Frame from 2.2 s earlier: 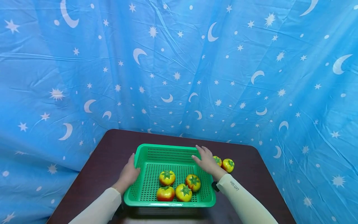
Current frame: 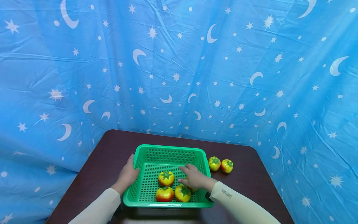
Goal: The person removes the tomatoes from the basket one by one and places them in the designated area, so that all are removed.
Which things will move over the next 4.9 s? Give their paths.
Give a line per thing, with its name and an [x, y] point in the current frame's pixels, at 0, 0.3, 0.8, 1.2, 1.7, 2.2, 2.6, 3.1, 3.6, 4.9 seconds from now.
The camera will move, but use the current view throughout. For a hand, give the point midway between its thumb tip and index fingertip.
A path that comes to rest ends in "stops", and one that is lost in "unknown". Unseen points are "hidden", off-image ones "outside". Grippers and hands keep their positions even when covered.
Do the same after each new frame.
right hand: [174, 175] [173, 176] [170, 180] [173, 181] [180, 181] [182, 185] [183, 185] [183, 186] [183, 186] [182, 182]

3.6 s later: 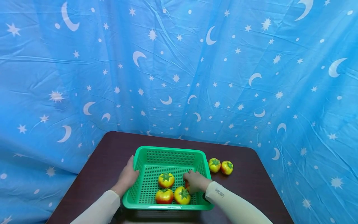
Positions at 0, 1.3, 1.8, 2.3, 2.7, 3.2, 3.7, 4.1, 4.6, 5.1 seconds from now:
yellow-red tomato: [191, 184] [190, 181] [191, 180] [190, 180] [189, 181] [190, 181] [190, 180] [190, 180] [192, 173] [194, 168]
right hand: [183, 187] [182, 183] [182, 182] [182, 181] [181, 182] [182, 181] [181, 180] [182, 181] [184, 173] [187, 168]

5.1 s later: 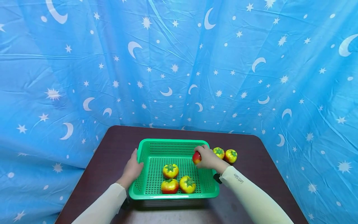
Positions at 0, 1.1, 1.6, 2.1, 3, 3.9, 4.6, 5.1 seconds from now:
yellow-red tomato: [199, 158] [206, 152] [206, 153] [207, 153] [217, 154] [225, 158] [223, 164] [222, 167]
right hand: [191, 159] [200, 153] [199, 153] [200, 155] [212, 154] [220, 158] [218, 163] [216, 167]

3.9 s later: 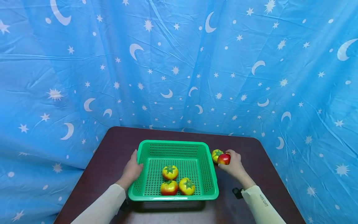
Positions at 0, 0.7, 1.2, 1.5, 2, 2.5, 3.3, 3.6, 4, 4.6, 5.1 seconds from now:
yellow-red tomato: [224, 160] [222, 166] [221, 169] [221, 170] [220, 171] [219, 171] stops
right hand: [220, 160] [217, 165] [215, 169] [215, 169] [212, 170] [211, 171] [209, 170] stops

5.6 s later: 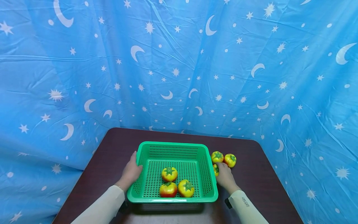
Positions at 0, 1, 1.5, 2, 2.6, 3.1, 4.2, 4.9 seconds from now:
right hand: [209, 169] [210, 168] [212, 168] [214, 166] [213, 157] [203, 152] [183, 154] [172, 159]

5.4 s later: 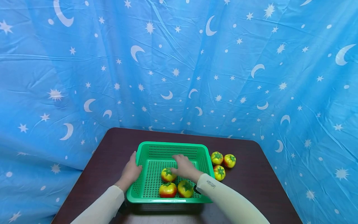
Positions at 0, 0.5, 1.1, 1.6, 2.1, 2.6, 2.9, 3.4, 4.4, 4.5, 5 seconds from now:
yellow-red tomato: [169, 175] [169, 175] [169, 175] [168, 175] [168, 174] [168, 174] [169, 172] [171, 167] [177, 162] [179, 162] [184, 158]
right hand: [167, 163] [161, 167] [157, 171] [157, 175] [159, 175] [160, 174] [161, 172] [164, 167] [170, 161] [171, 161] [177, 157]

